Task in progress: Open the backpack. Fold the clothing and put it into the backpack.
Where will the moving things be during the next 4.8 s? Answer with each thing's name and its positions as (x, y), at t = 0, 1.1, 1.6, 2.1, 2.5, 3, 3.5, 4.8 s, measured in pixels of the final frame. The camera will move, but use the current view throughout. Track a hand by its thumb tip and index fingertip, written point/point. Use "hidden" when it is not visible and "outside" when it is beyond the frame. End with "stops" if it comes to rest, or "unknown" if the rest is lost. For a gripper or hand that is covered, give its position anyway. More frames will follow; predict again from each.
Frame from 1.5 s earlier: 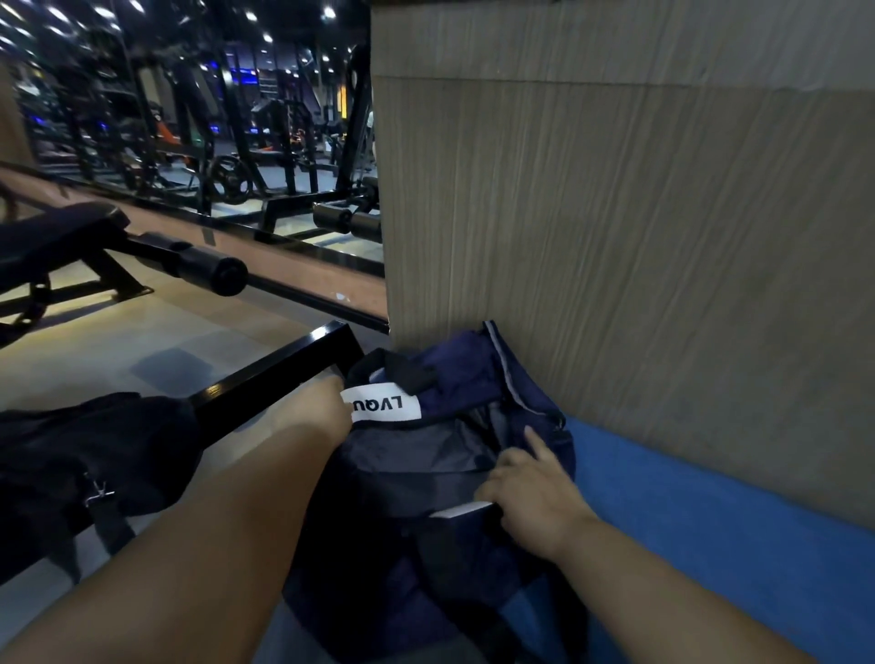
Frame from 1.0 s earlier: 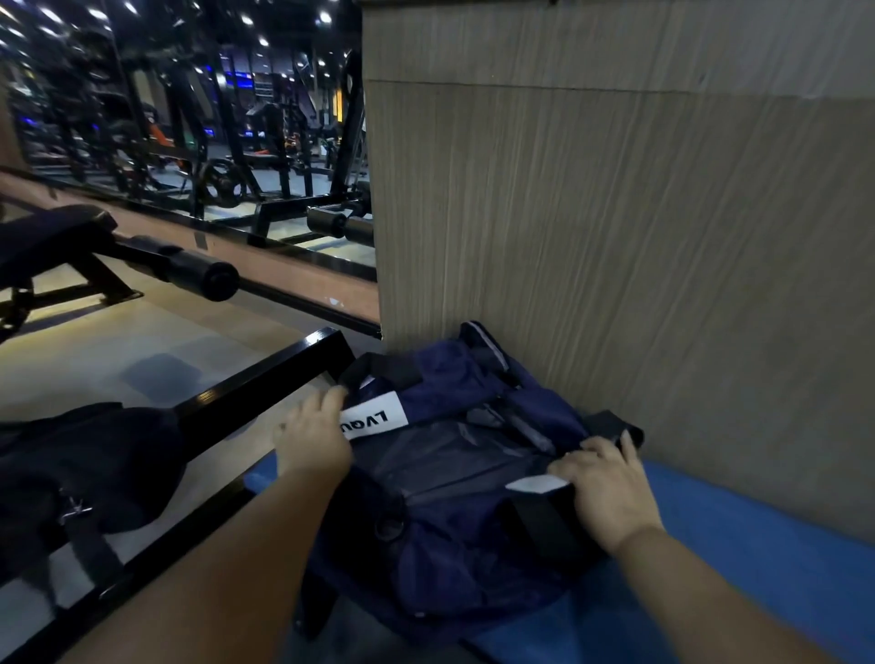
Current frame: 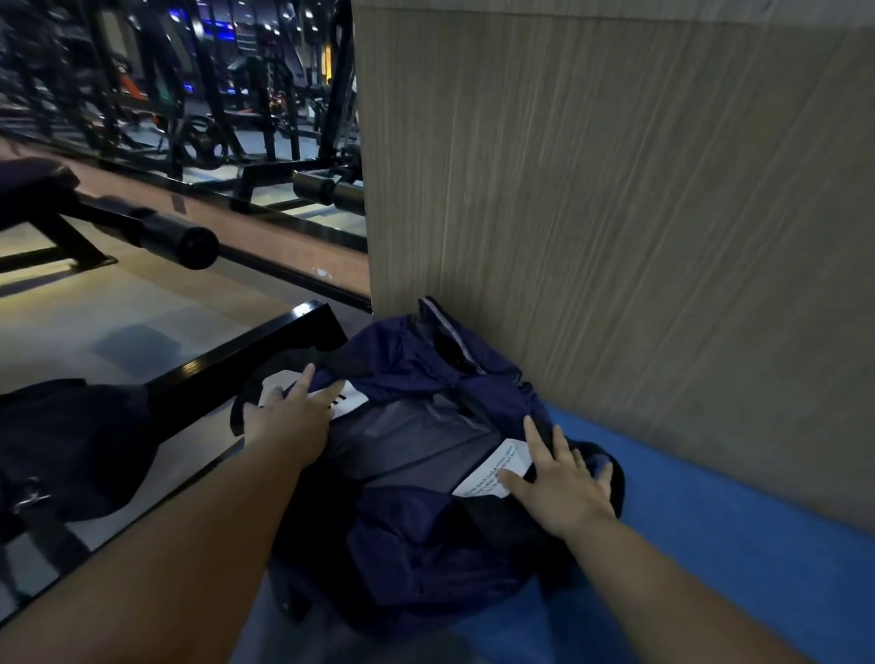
navy blue bag with white label: (417, 465) (420, 465) (418, 465) (413, 468) (407, 455) (504, 433) stops
left hand: (322, 410)/(340, 375) (341, 387)/(346, 358) (425, 423)/(410, 373) (422, 416)/(408, 374) (477, 426)/(447, 379) (692, 546)/(658, 496) outside outside
right hand: (498, 468)/(528, 415) (497, 461)/(526, 414) (500, 459)/(523, 413) (501, 460)/(524, 415) (516, 453)/(527, 417) (711, 572)/(710, 541) outside outside

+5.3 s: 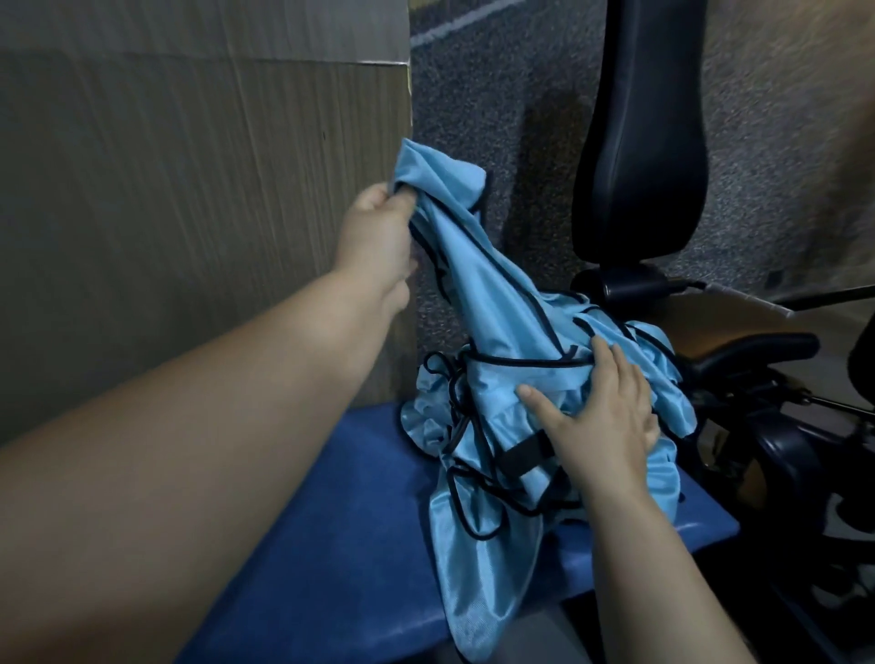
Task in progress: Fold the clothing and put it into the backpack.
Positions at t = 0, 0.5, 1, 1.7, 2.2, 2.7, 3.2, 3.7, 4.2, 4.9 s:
light blue vest with black trim: (485, 294) (400, 356) (436, 449) (366, 437) (387, 453) (372, 441) (258, 462) (231, 469) stops
light blue vest with black trim: hidden hidden hidden hidden (485, 563) (461, 529) (429, 479) (425, 450) (452, 434) (511, 457)
left hand: (412, 185)/(418, 186) (269, 231)/(286, 223) (459, 431)/(420, 391) (219, 399)/(234, 398) (445, 453)/(412, 399) (385, 393)/(386, 398) (169, 391)/(158, 381) (395, 421)/(367, 402) (407, 393)/(410, 372) (569, 368)/(538, 342)
right hand: (522, 382)/(599, 333) (501, 400)/(575, 341) (494, 410)/(546, 356) (506, 392)/(543, 363) (478, 408)/(489, 374) (415, 433)/(434, 384) (406, 444)/(441, 383) (426, 475)/(418, 417) (424, 443)/(436, 359) (581, 357)/(600, 333)

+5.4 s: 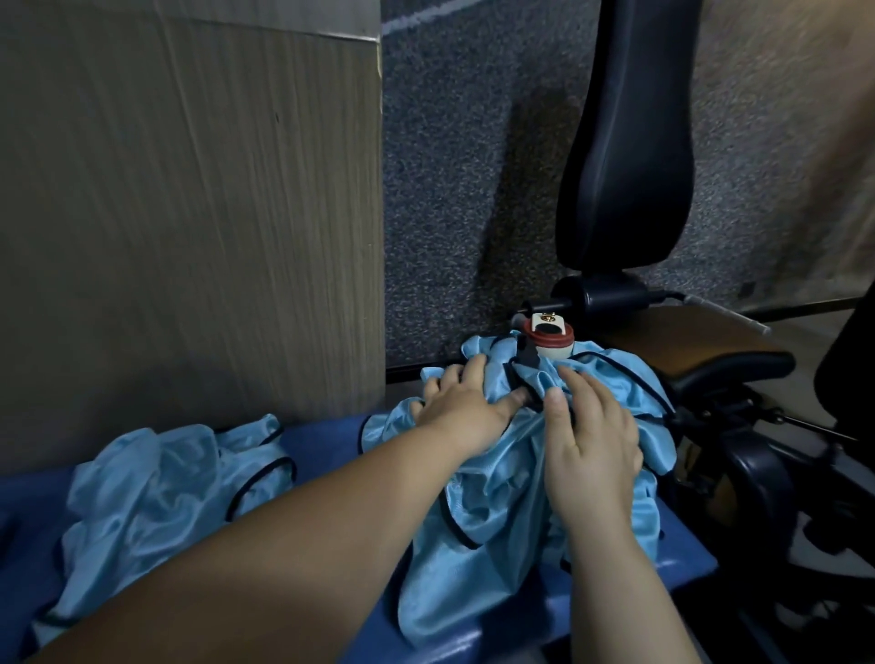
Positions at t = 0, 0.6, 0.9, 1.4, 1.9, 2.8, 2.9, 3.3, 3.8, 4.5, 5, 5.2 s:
light blue vest with black trim: (164, 500) (164, 500) (177, 517) (157, 520) (153, 537) (129, 591) (117, 594) (7, 615) (66, 611) (35, 604) (44, 618) (35, 599)
light blue vest with black trim: (479, 493) (468, 485) (479, 464) stops
left hand: (525, 385)/(479, 351) (421, 395)/(401, 383) (238, 475)/(224, 435) (131, 574)/(99, 519) (14, 588)/(29, 597) outside outside (91, 575)/(112, 599) (58, 561)/(56, 517) outside (31, 516)/(33, 531) outside
right hand: (557, 390)/(559, 361) (470, 370)/(463, 357) (264, 465)/(276, 445) (175, 598)/(192, 521) (255, 533)/(249, 515) (297, 552)/(273, 539) (252, 569)/(229, 551) (123, 645)/(77, 579) (66, 591)/(143, 579) (163, 478)/(140, 496) (140, 505)/(116, 483) (160, 515)/(159, 484)

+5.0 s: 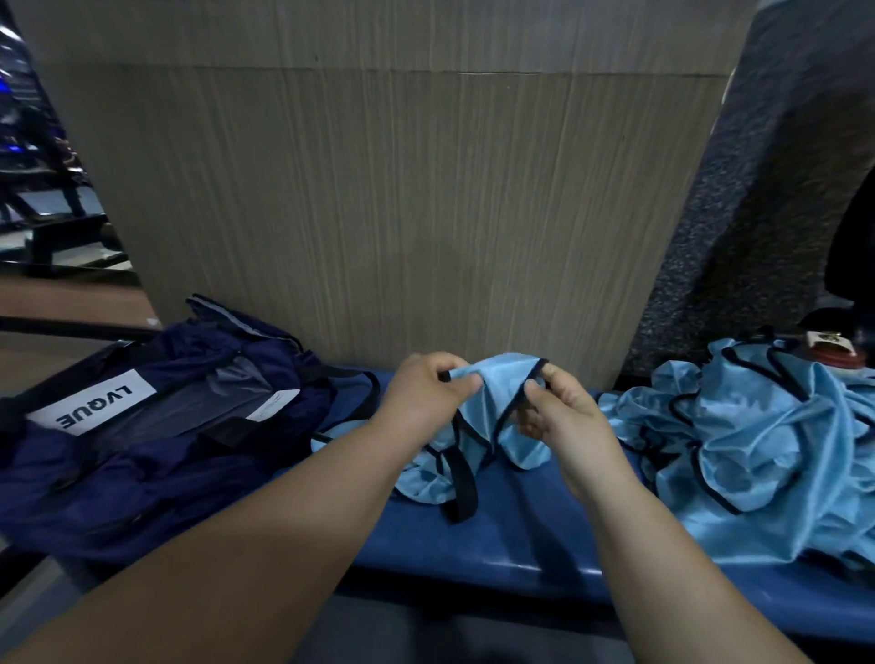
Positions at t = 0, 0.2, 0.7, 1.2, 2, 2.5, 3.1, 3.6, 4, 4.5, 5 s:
light blue vest with black trim: (472, 431) (470, 419) (444, 420) (438, 419) (457, 475) (457, 484) (474, 449) (478, 450) (494, 453) (487, 462) (503, 450)
left hand: (483, 371)/(481, 380) (474, 327)/(478, 342) (426, 253)/(435, 264) (318, 320)/(325, 315) (500, 398)/(490, 408) (488, 385)/(489, 388) (482, 340)/(489, 333) (487, 354)/(488, 330) (543, 409)/(528, 372) (523, 373)/(495, 360) (416, 440)/(386, 416)
right hand: (525, 385)/(512, 369) (520, 399)/(522, 380) (509, 433)/(515, 431) (555, 393)/(583, 407) (516, 432)/(502, 423) (486, 448)/(487, 426) (502, 384)/(492, 401) (527, 371)/(509, 379) (581, 346)/(548, 350) (505, 421)/(510, 373) (653, 343)/(661, 365)

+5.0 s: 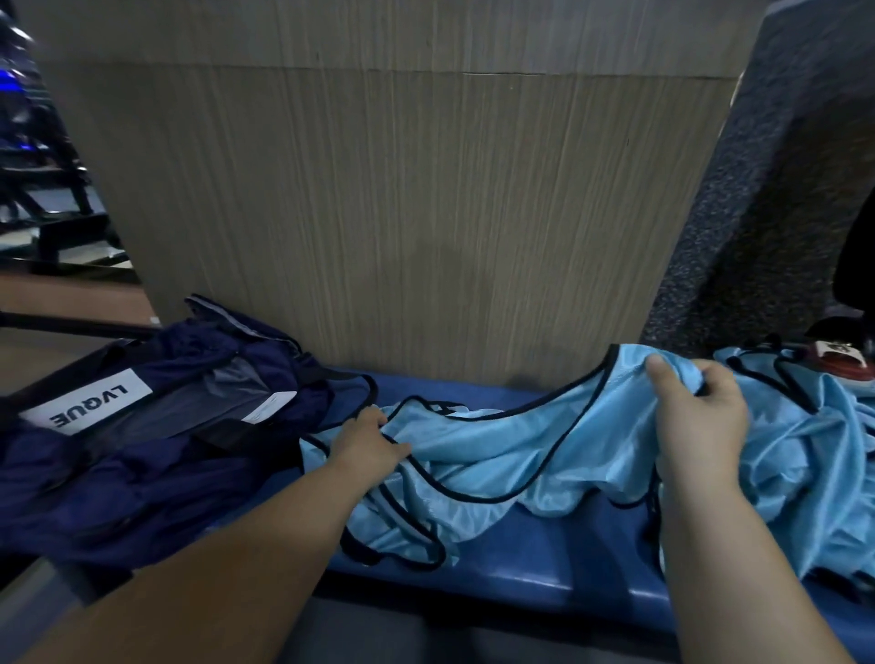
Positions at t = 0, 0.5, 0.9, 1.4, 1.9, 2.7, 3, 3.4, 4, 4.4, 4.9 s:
light blue vest with black trim: (499, 459) (463, 486) (456, 504) (461, 502) (457, 502) (404, 396) (380, 393) (362, 349) (309, 300) (320, 308) (316, 341)
left hand: (411, 446)/(382, 421) (425, 433)/(407, 405) (488, 447)/(500, 394) (498, 414)/(472, 434) (455, 411)/(457, 397) (372, 224)/(378, 193) (298, 76)/(307, 97) outside outside outside outside
right hand: (654, 352)/(662, 374) (518, 405)/(522, 403) (473, 404)/(481, 443) (495, 418)/(483, 428) (495, 421)/(508, 432) (406, 194)/(395, 210) (400, 123)/(400, 133) (516, 70)/(514, 27) outside outside outside

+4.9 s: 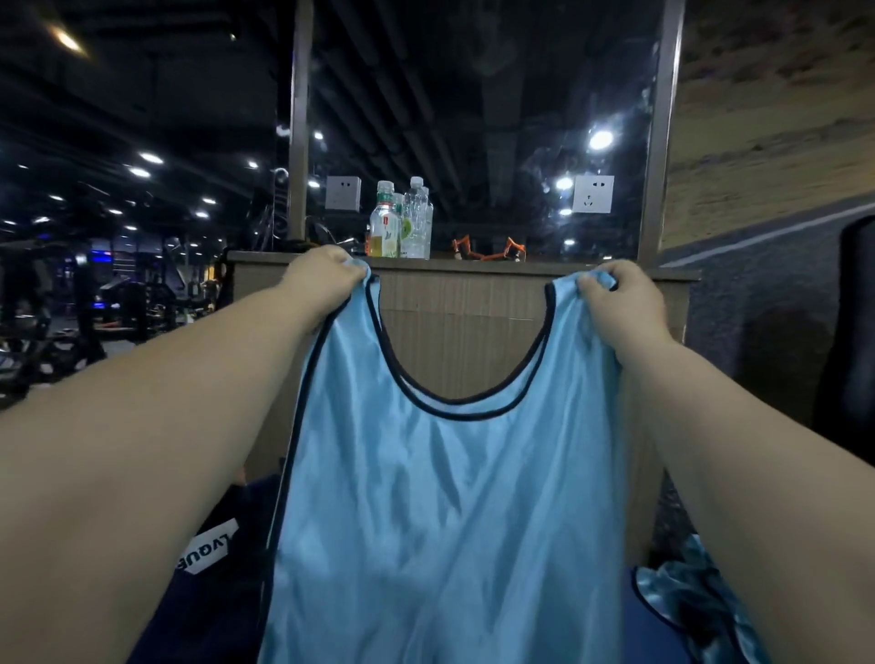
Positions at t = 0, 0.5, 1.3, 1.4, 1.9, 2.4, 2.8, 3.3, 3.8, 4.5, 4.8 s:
light blue vest with black trim: (451, 500) (473, 529) (448, 538) (444, 540) (432, 547) (430, 548) (431, 545) (442, 549) (452, 548) (468, 543) (470, 536)
left hand: (364, 263)/(357, 277) (417, 321)/(405, 326) (461, 366)/(461, 360) (461, 371)/(459, 361) (426, 399)/(455, 351) (443, 384)/(436, 339) (437, 414)/(439, 371) (438, 415)/(449, 408) (462, 440)/(461, 435) (462, 520)/(459, 516) (471, 505)/(474, 484)
right hand: (584, 273)/(587, 278) (546, 317)/(544, 314) (457, 360)/(464, 352) (456, 366)/(457, 359) (461, 376)/(446, 361) (443, 380)/(447, 377) (459, 363)/(463, 366) (448, 363)/(463, 369) (444, 364)/(459, 371) (477, 342)/(490, 354) (476, 337)/(488, 347)

